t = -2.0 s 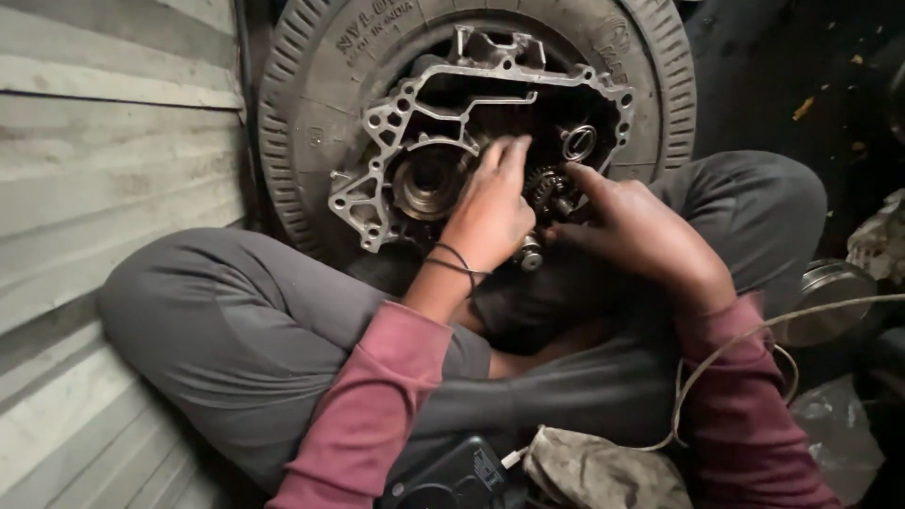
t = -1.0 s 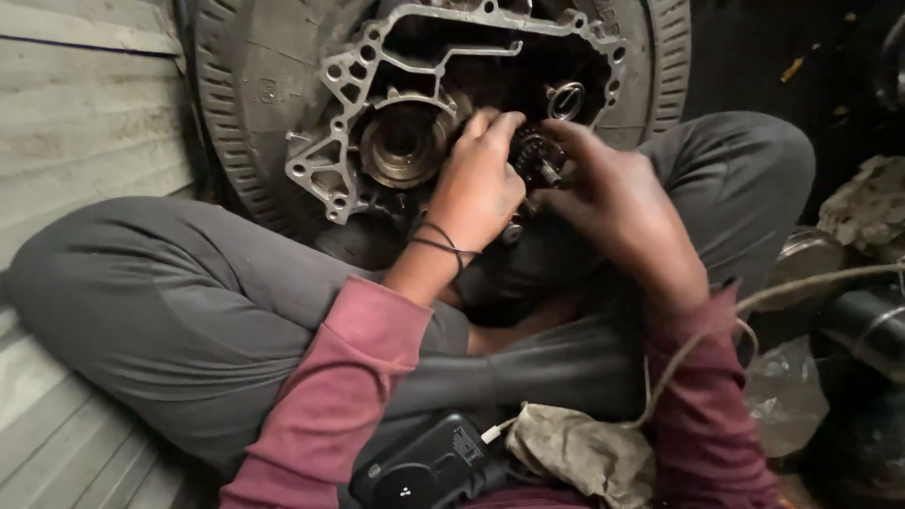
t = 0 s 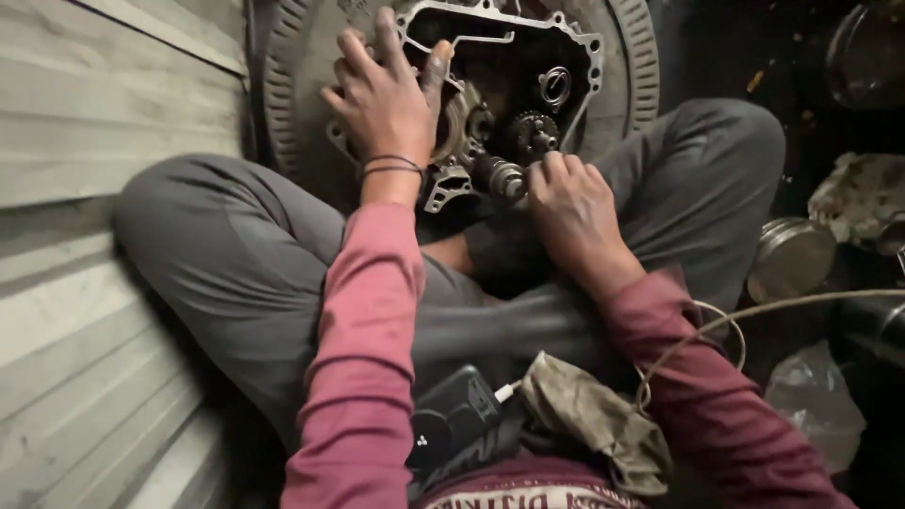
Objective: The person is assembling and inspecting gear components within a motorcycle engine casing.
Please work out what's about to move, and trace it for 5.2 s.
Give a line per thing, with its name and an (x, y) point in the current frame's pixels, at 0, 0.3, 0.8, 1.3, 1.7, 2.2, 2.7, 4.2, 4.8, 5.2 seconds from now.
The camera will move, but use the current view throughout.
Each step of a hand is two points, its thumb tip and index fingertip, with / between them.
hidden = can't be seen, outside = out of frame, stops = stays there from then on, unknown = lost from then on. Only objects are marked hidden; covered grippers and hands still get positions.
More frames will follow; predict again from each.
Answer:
aluminium engine casing half: (474, 99) (467, 111) (470, 110) (460, 132) (482, 136) (480, 144) stops
left hand: (440, 52)/(377, 11) (407, 23)/(370, 13) (404, 5)/(377, 2) (392, 35)/(384, 71) (403, 43)/(387, 78) (453, 74)/(419, 46) (523, 120)/(520, 101) (594, 179)/(594, 154) (603, 167)/(609, 133) (614, 170)/(626, 136)
right hand: (542, 197)/(540, 181) (535, 183)/(540, 166) (556, 92)/(525, 107) (557, 125)/(545, 134) (597, 149)/(602, 131) (554, 184)/(550, 163) (564, 174)/(556, 154) (618, 118)/(608, 110) (615, 121)/(604, 121) (610, 127)/(599, 127)

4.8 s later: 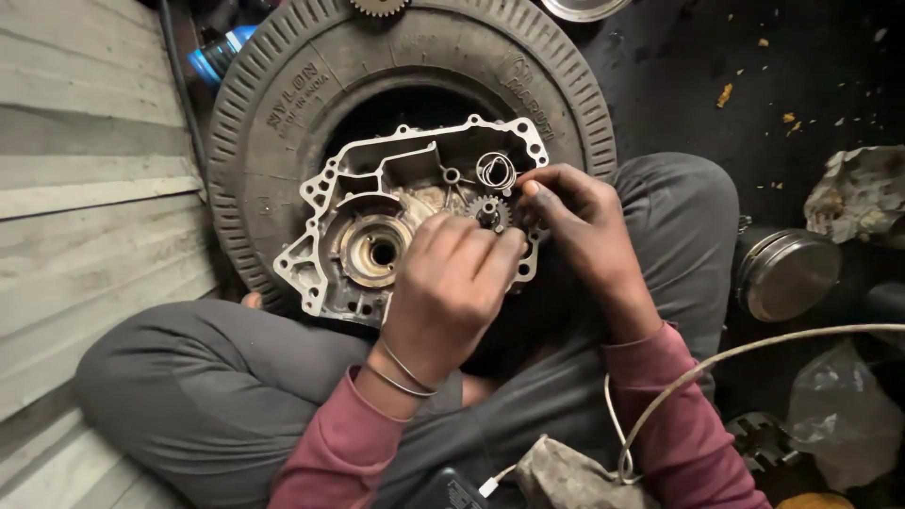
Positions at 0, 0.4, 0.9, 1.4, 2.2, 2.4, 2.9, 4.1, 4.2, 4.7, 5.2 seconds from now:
short steel rod: hidden hidden hidden (491, 231) (825, 344) (883, 364) (673, 347) hidden hidden hidden hidden
left hand: (510, 258)/(508, 226) (521, 259)/(522, 230) (517, 252)/(524, 225) (469, 194)/(452, 182) (539, 272)/(555, 240) (535, 263)/(539, 243) (529, 256)/(535, 247) (464, 206)/(464, 183) (469, 211)/(468, 190) (456, 212)/(456, 196) (457, 199)/(455, 203)
right hand: (529, 186)/(520, 185) (526, 192)/(518, 191) (526, 193)/(520, 186) (518, 217)/(505, 222) (807, 275)/(790, 228) (844, 372)/(837, 339) (663, 349)/(657, 358) (611, 268)/(614, 232) (532, 271)/(541, 207) (476, 252)/(487, 189) (467, 246)/(479, 187)

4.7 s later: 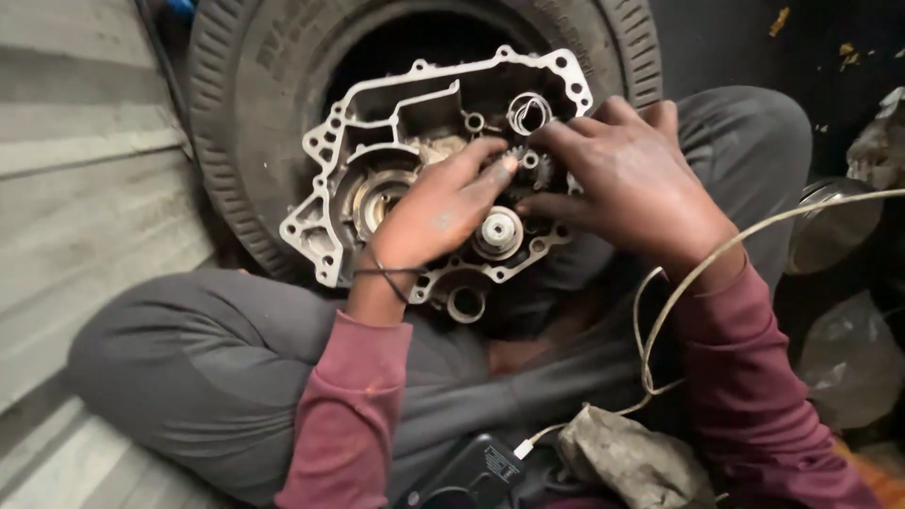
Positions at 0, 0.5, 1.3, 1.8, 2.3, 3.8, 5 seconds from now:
transmission shaft with gears: (527, 170) (534, 165) (532, 168) (529, 169) (539, 161) (477, 139) (419, 112)
pair of shift forks: hidden hidden hidden hidden hidden (477, 185) (430, 147)
left hand: (510, 168)/(506, 147) (511, 152)/(502, 156) (505, 150)/(497, 167) (495, 141)/(498, 173) (492, 135)/(486, 198) (420, 115)/(484, 103) (317, 120)/(384, 71)
right hand: (532, 213)/(543, 138) (522, 205)/(536, 136) (513, 208)/(524, 143) (505, 211)/(516, 145) (510, 205)/(522, 135) (542, 119)/(527, 100) (449, 181)/(460, 98)

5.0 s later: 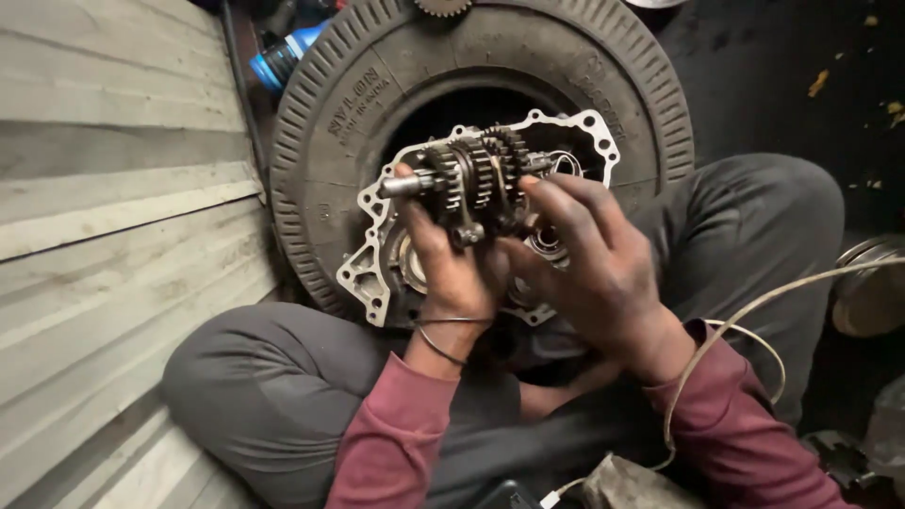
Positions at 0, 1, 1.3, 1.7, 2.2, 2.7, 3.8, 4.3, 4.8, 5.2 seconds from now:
transmission shaft with gears: (474, 175) (521, 181) (513, 184) (499, 180) (492, 179) (471, 182) (450, 287) (408, 232) (415, 280) (437, 288)
pair of shift forks: (488, 215) (520, 226) (513, 227) (503, 224) (488, 225) (495, 258) (532, 365) outside (747, 341) (721, 325)
small dark gear with lugs: (450, 181) (500, 181) (488, 187) (472, 182) (465, 187) (443, 187) hidden hidden hidden hidden
left hand: (392, 188)/(452, 148) (438, 172)/(523, 158) (437, 167)/(510, 149) (433, 162)/(519, 140) (423, 174)/(497, 154) (396, 173)/(505, 153) (390, 296)/(441, 254) (391, 222)/(424, 207) (383, 270)/(443, 243) (404, 281)/(462, 260)
right hand: (505, 249)/(525, 185) (535, 256)/(558, 135) (533, 250)/(561, 134) (519, 252)/(544, 145) (508, 258)/(510, 208) (497, 323)/(494, 300) (518, 386)/(545, 365) outside (744, 334)/(748, 337) (713, 333)/(721, 334)

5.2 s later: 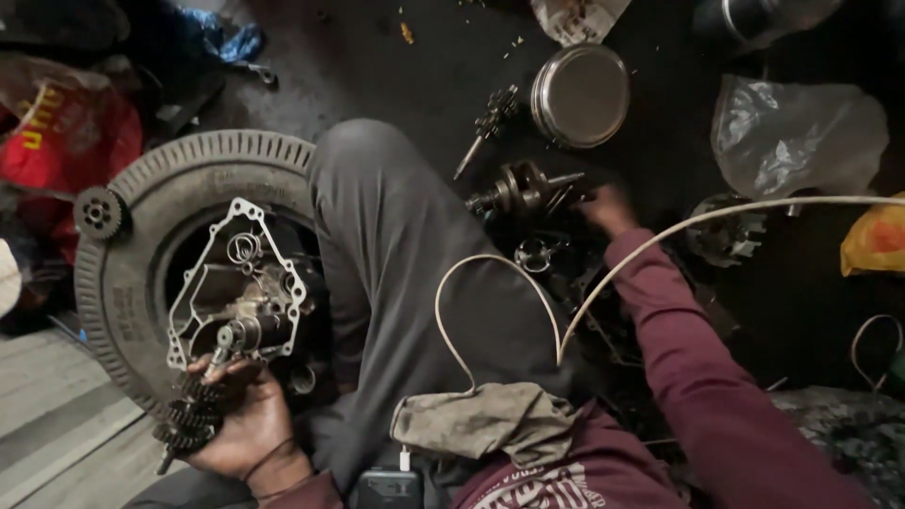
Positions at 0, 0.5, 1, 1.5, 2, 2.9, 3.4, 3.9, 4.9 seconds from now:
transmission shaft with gears: (194, 407) (175, 418) (206, 410) (177, 456) (219, 432) (235, 392) (233, 388) (260, 407) (240, 445)
small dark gear with lugs: hidden hidden (193, 435) (155, 488) (199, 449) (201, 408) (210, 408) (257, 418) (212, 474)
left hand: (158, 425)/(191, 377) (134, 451)/(167, 371) (139, 436)/(171, 374) (104, 466)/(162, 369) (146, 425)/(215, 351) (233, 399)/(222, 357) (211, 442)/(175, 380) (269, 459)/(187, 423) (272, 471)/(180, 441)
right hand: (577, 206)/(587, 200) (579, 200)/(581, 212) (299, 458)/(281, 436) (238, 439)/(166, 394) (268, 441)/(201, 398) (266, 420)/(208, 370) (274, 393)/(250, 338) (296, 404)/(287, 366) (263, 426)/(242, 396)

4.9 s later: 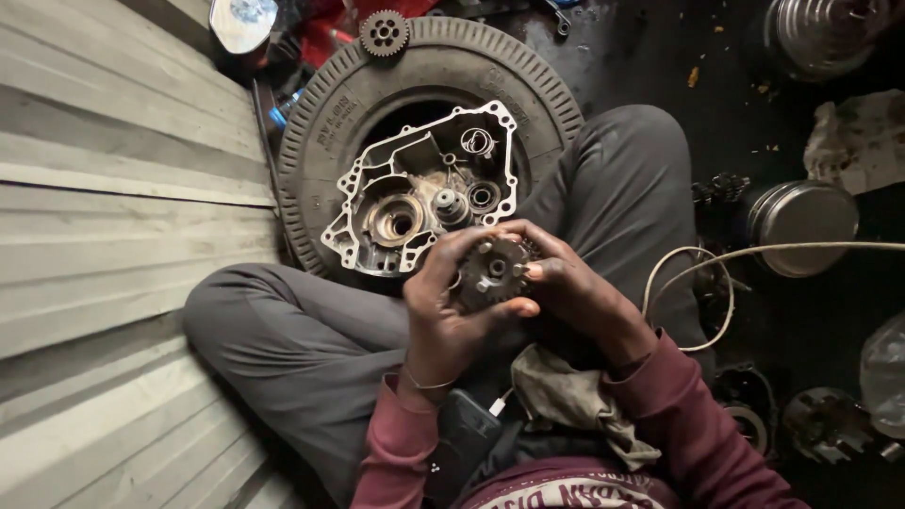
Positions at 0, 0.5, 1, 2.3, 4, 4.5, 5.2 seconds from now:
transmission shaft with gears: (501, 269) (508, 263) (514, 254) (538, 225) hidden hidden (562, 247)
small dark gear with lugs: (492, 271) (419, 247) (379, 238) (323, 64) outside outside (365, 71)
left hand: (538, 307)/(491, 229) (389, 271)/(431, 216) (352, 258)/(382, 223) (335, 78)/(312, 54) outside (394, 9)/outside (383, 105)/(331, 48)
right hand: (531, 269)/(487, 236) (532, 263)/(487, 235) (532, 249)/(491, 228) (564, 212)/(519, 210) unknown

